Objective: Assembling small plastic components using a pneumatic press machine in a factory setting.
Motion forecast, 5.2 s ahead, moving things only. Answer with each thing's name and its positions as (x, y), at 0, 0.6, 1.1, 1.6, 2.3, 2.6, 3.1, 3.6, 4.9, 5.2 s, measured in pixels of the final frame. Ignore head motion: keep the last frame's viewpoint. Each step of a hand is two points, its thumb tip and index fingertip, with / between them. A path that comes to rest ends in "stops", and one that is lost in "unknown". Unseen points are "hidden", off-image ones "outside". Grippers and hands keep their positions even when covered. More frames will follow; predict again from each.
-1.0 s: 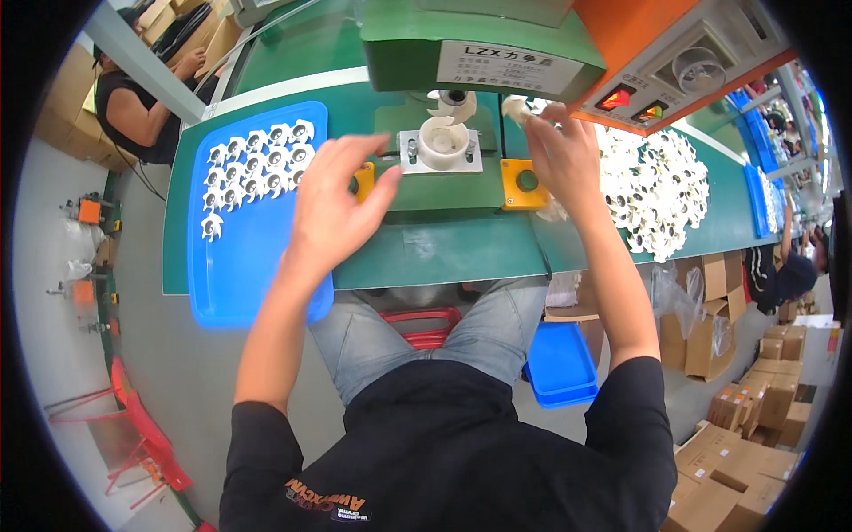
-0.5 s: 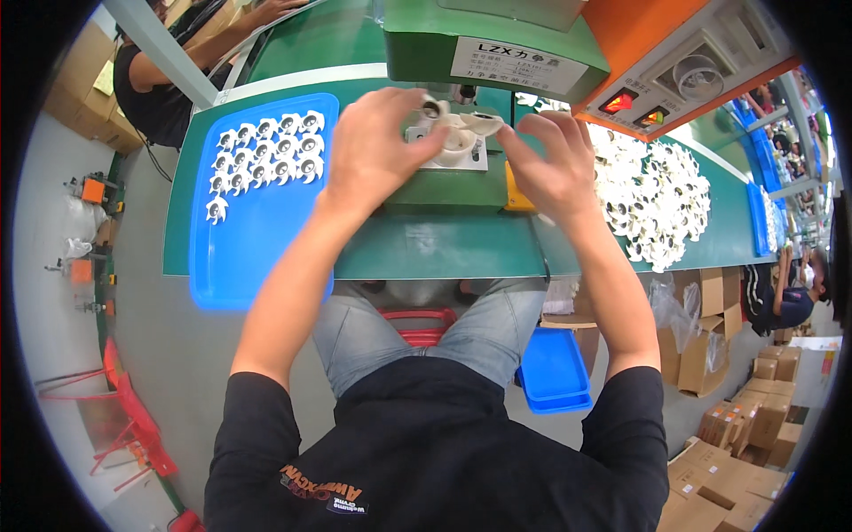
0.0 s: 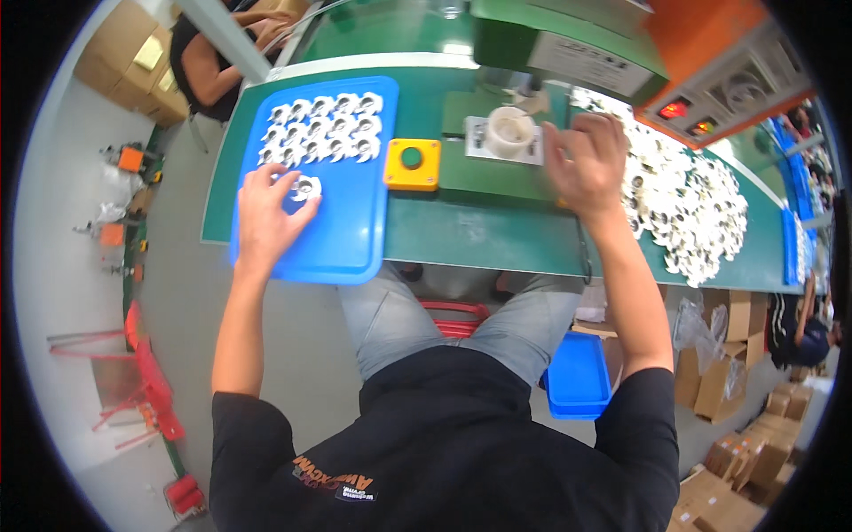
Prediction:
white plastic impeller with metal insert: (306, 188) (298, 182) (290, 178) stops
white plastic impeller with metal insert: (527, 98) (527, 98) (527, 98) (527, 98) (527, 98) (527, 98) (534, 99) (459, 120) (322, 169) (322, 169)
white plastic impeller with metal insert: hidden hidden hidden hidden hidden (657, 165) (571, 115) (528, 96) stops
left hand: (311, 199)/(295, 176) (326, 179)/(321, 152) (388, 190)/(391, 157) (402, 192)/(417, 160) (411, 173)/(418, 135) (492, 141)/(481, 94) (532, 116)/(506, 90) (460, 138)/(437, 111) (309, 189)/(296, 162) (297, 185)/(284, 158)
right hand: (549, 131)/(563, 138) (546, 136)/(557, 117) (588, 155)/(592, 106) (586, 216)/(583, 185) (611, 168)/(621, 156) (636, 154)/(654, 145) (580, 104)/(566, 94) (598, 161)/(606, 151) (589, 119)/(566, 108) (622, 175)/(615, 168)

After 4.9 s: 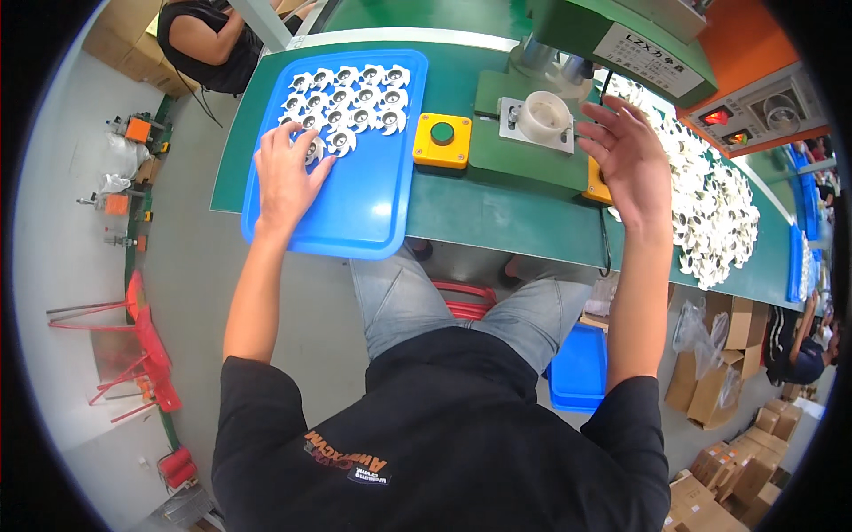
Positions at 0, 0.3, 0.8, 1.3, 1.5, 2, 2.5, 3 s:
white plastic impeller with metal insert: (570, 84) (570, 84) (570, 84) (570, 84) (570, 84) (570, 84) (570, 84) (546, 98)
left hand: (327, 160)/(315, 132) (315, 155)/(302, 127) (352, 150)/(349, 128) (378, 149)/(384, 123) (411, 169)/(439, 136) (420, 164)/(448, 135) (510, 130)/(515, 95) (549, 114)/(526, 78)
right hand: (623, 112)/(600, 98) (648, 171)/(640, 164) (620, 193)/(627, 178) (604, 194)/(614, 169) (597, 194)/(608, 173) (649, 187)/(653, 181) (669, 187)/(668, 181) (611, 162)/(612, 145)

